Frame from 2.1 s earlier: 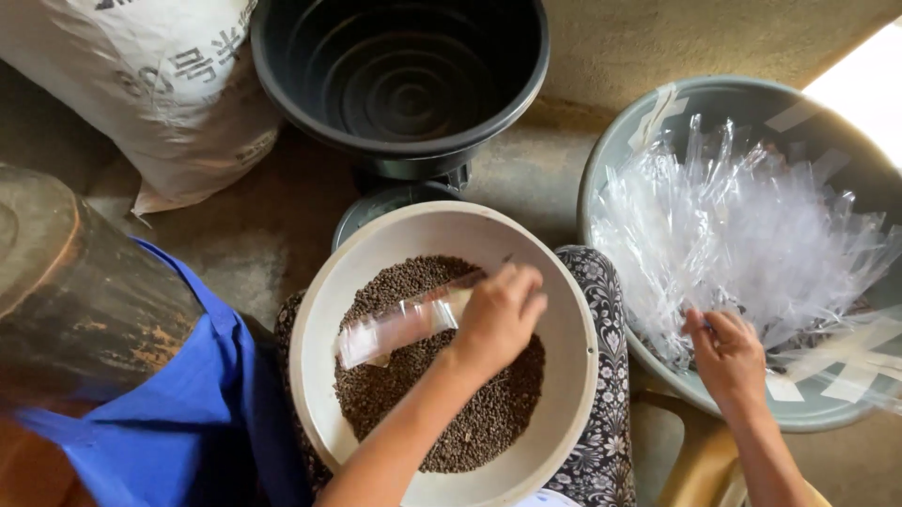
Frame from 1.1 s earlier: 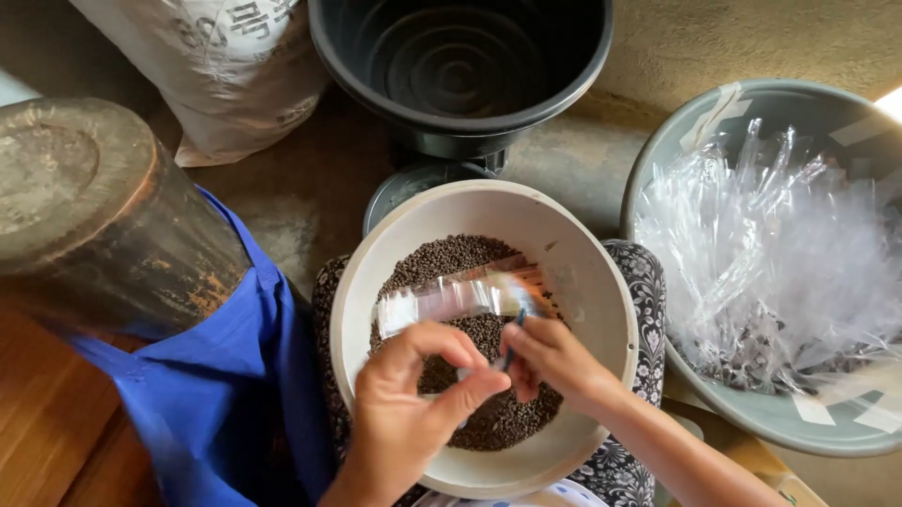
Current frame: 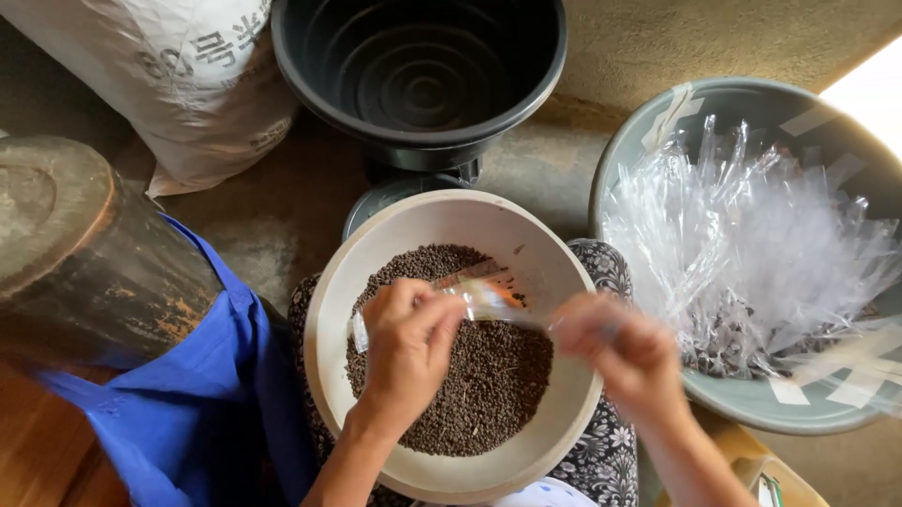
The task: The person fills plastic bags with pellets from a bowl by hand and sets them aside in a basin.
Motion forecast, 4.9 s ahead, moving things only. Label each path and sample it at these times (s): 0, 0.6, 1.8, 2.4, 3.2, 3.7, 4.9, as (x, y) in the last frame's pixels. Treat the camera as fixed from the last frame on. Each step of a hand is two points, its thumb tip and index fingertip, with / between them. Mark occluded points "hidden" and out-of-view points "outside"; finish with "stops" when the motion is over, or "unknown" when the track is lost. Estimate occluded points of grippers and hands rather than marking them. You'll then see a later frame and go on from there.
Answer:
small blue plastic spoon: (609, 332) (502, 341) hidden (550, 335) (532, 303) hidden (531, 342)
clear plastic bag: (505, 317) (473, 340) (551, 231) hidden hidden hidden hidden
clear plastic bag: hidden hidden hidden (483, 311) (490, 395) (454, 345) (489, 352)
left hand: (464, 306)/(465, 311) (475, 327)/(472, 307) (480, 227)/(480, 209) (513, 310)/(513, 304) (507, 410)/(485, 399) (491, 345)/(460, 332) (493, 365)/(487, 344)
right hand: (571, 341)/(566, 344) (477, 365)/(476, 363) (618, 314)/(604, 310) (560, 317)/(550, 281) (525, 293)/(517, 324) (468, 377)/(466, 353) (499, 357)/(496, 346)

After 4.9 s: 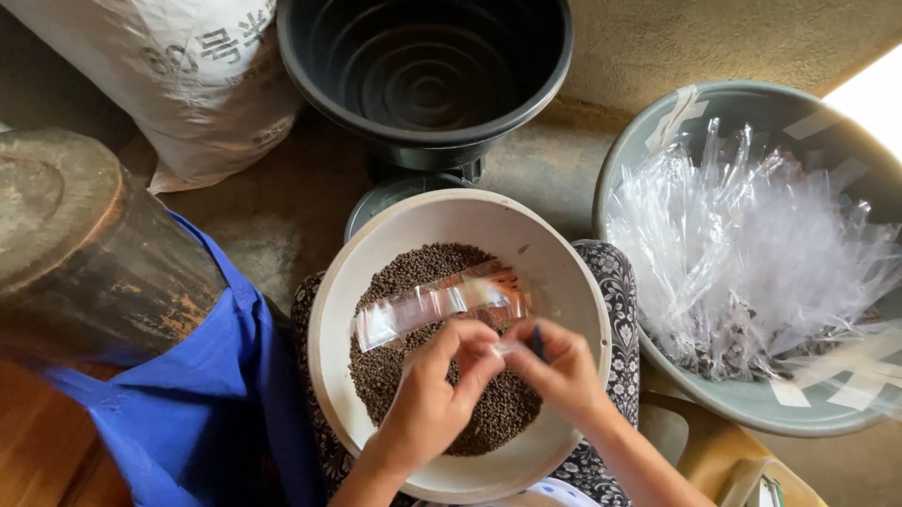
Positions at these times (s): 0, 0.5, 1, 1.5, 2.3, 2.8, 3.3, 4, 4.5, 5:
small blue plastic spoon: (537, 342) (514, 367) (595, 384) (604, 361) (616, 330) (567, 333) (518, 336) (526, 375) (533, 410) (539, 320)
clear plastic bag: (496, 352) (470, 336) (495, 300) (650, 277) hidden hidden hidden hidden hidden hidden
clear plastic bag: (472, 318) (472, 318) (472, 318) (483, 341) (388, 375) (387, 352) (435, 380) (463, 353) (474, 337) (498, 334)
left hand: (501, 365)/(495, 344) (450, 321)/(462, 325) (424, 216)/(436, 226) (443, 368)/(451, 364) (496, 356)/(504, 360) (511, 354)/(529, 339) (491, 394)/(459, 383) (515, 349)/(486, 335) (457, 301)/(464, 288) (496, 321)/(496, 307)
right hand: (505, 357)/(502, 346) (489, 369)/(492, 378) (568, 382)/(569, 395) (645, 332)/(649, 306) (621, 317)/(601, 314) (492, 370)/(474, 362) (516, 312)/(514, 338) (487, 378)/(480, 338) (528, 401)/(486, 380) (511, 322)/(523, 327)

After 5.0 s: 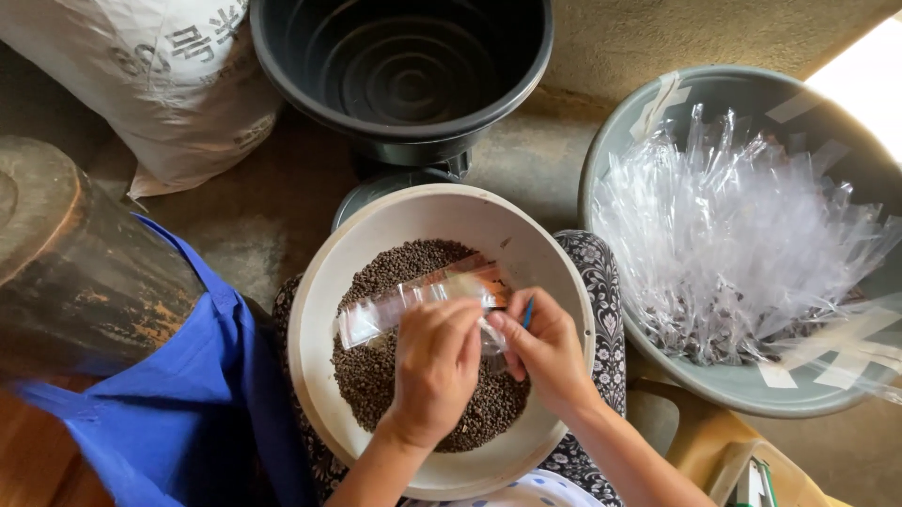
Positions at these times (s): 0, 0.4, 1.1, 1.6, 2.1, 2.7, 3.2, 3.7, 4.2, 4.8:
small blue plastic spoon: (527, 315) (530, 354) (694, 301) (531, 333) (499, 338) (535, 341) (575, 345) (520, 311) (543, 348) (707, 311)
clear plastic bag: (486, 331) (485, 378) (673, 248) hidden hidden hidden hidden hidden hidden hidden
clear plastic bag: hidden hidden (404, 311) (417, 339) (436, 401) (476, 326) (481, 321) (489, 345) (492, 357) (680, 258)
left hand: (483, 318)/(482, 304) (474, 341)/(474, 339) (522, 272)/(523, 261) (520, 318)/(524, 311) (477, 397)/(445, 384) (483, 338)/(440, 318) (450, 313)/(448, 315) (482, 337)/(487, 337) (503, 394)/(502, 363) (531, 282)/(538, 268)
right hand: (499, 319)/(511, 323) (501, 363)/(503, 389) (670, 290)/(663, 294) (534, 329)/(522, 289) (497, 317)/(494, 344) (465, 396)/(456, 381) (551, 354)/(531, 348) (495, 315)/(513, 319) (509, 353)/(509, 356) (689, 300)/(695, 300)

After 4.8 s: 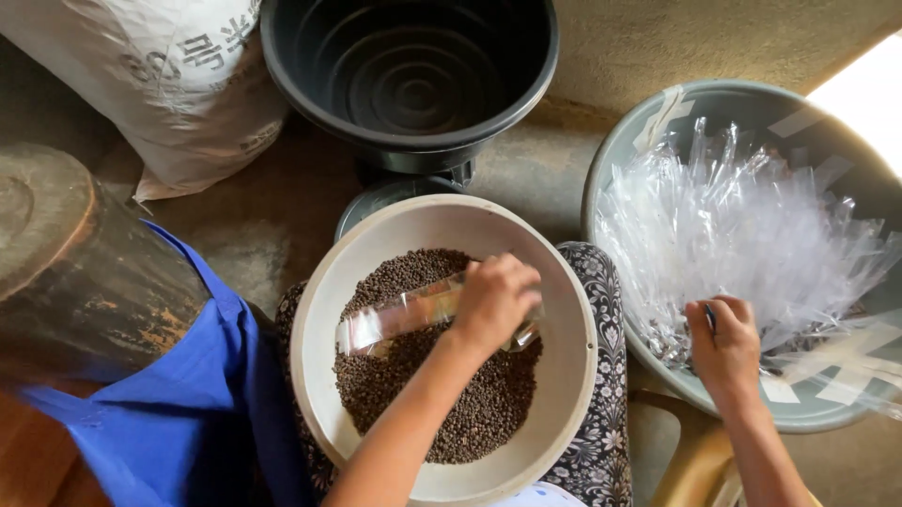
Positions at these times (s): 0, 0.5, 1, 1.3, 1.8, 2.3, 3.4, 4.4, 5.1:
small blue plastic spoon: (710, 321) (548, 319) (502, 351) (531, 359) (517, 401) (504, 441) (520, 378) hidden (513, 362)
clear plastic bag: (521, 332) (504, 343) (398, 410) (409, 392) (509, 374) (466, 394) (475, 338) hidden hidden
clear plastic bag: hidden hidden hidden hidden hidden hidden hidden (417, 345) (480, 408)
left hand: (535, 290)/(542, 276) (544, 298)/(554, 287) (478, 406)/(449, 394) (527, 406)/(509, 379) (563, 404)/(519, 302) (475, 345)/(471, 314) (456, 318)/(464, 328) (517, 331)/(526, 317) (517, 425)/(489, 388)
right hand: (692, 310)/(698, 310) (534, 317)/(518, 284) (497, 334)/(499, 362) (526, 352)/(525, 366) (506, 388)/(495, 375) (493, 442)/(479, 449) (490, 365)/(492, 378) (502, 347)/(488, 321) (504, 351)/(503, 368)

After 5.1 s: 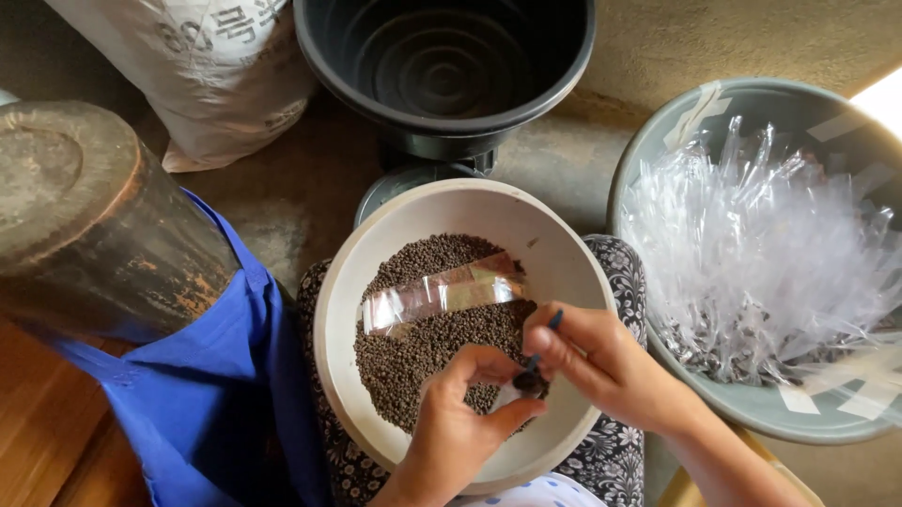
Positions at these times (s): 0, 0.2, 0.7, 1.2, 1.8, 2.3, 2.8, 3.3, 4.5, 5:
small blue plastic spoon: (541, 351) (593, 303) (520, 373) (532, 421) (524, 352) (531, 357) (549, 423) hidden (568, 323) (531, 330)
clear plastic bag: (505, 394) (511, 346) (549, 335) (476, 340) (490, 342) (501, 369) (429, 345) (713, 292) hidden hidden
clear plastic bag: hidden hidden hidden hidden hidden hidden hidden hidden (416, 300) (489, 272)
left hand: (541, 414)/(515, 375) (533, 363)/(517, 336) (533, 330)/(525, 304) (467, 312)/(479, 308) (492, 326)/(487, 314) (506, 364)/(501, 376) (354, 287)/(364, 293) (473, 396)/(466, 359) (503, 285)/(512, 282) (489, 279)/(494, 270)
right hand: (533, 340)/(531, 357) (569, 315)/(548, 309) (500, 394)/(485, 372) (513, 410)/(492, 399) (499, 367)/(490, 365) (506, 363)/(495, 335) (520, 419)/(522, 424) (704, 347)/(723, 324) (578, 313)/(559, 304) (541, 313)/(534, 272)

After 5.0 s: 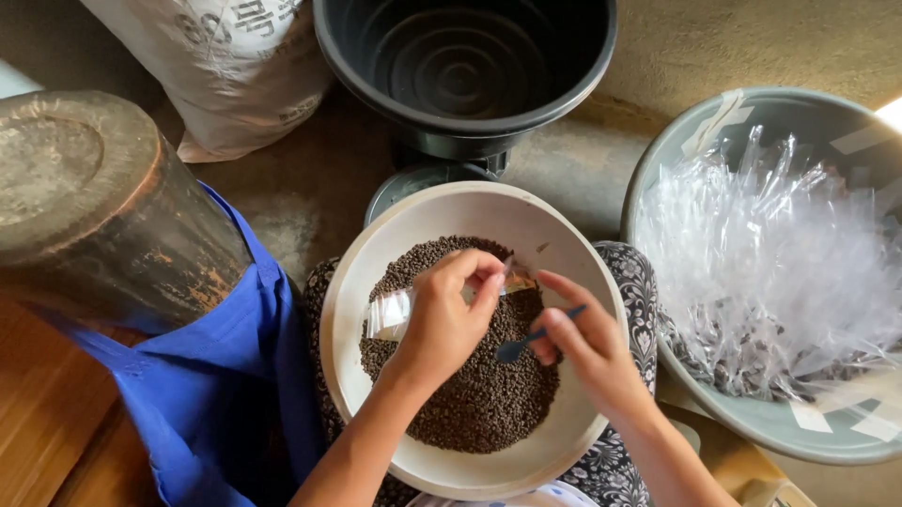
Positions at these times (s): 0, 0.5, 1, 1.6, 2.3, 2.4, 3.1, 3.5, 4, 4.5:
small blue plastic spoon: (537, 335) (544, 311) (564, 347) (627, 303) (557, 308) (537, 333) (556, 385) (728, 326) (642, 330) (539, 334)
clear plastic bag: (496, 276) (498, 341) (538, 380) (561, 328) (524, 332) (502, 341) (477, 307) (708, 268) hidden hidden
clear plastic bag: hidden hidden hidden hidden hidden hidden hidden (425, 300) (413, 307) (468, 373)
left hand: (496, 282)/(502, 274) (514, 405)/(467, 381) (560, 400)/(533, 354) (535, 360)/(542, 382) (520, 329)/(527, 327) (503, 319)/(502, 310) (430, 242)/(434, 249) (519, 293)/(524, 285) (543, 314)/(553, 302) (509, 373)/(483, 365)
right hand: (548, 318)/(542, 276) (539, 325)/(537, 331) (565, 334)/(559, 347) (594, 313)/(588, 306) (530, 312)/(543, 313) (513, 342)/(506, 345) (524, 372)/(518, 388) (713, 317)/(717, 310) (519, 335)/(507, 322) (537, 315)/(533, 338)

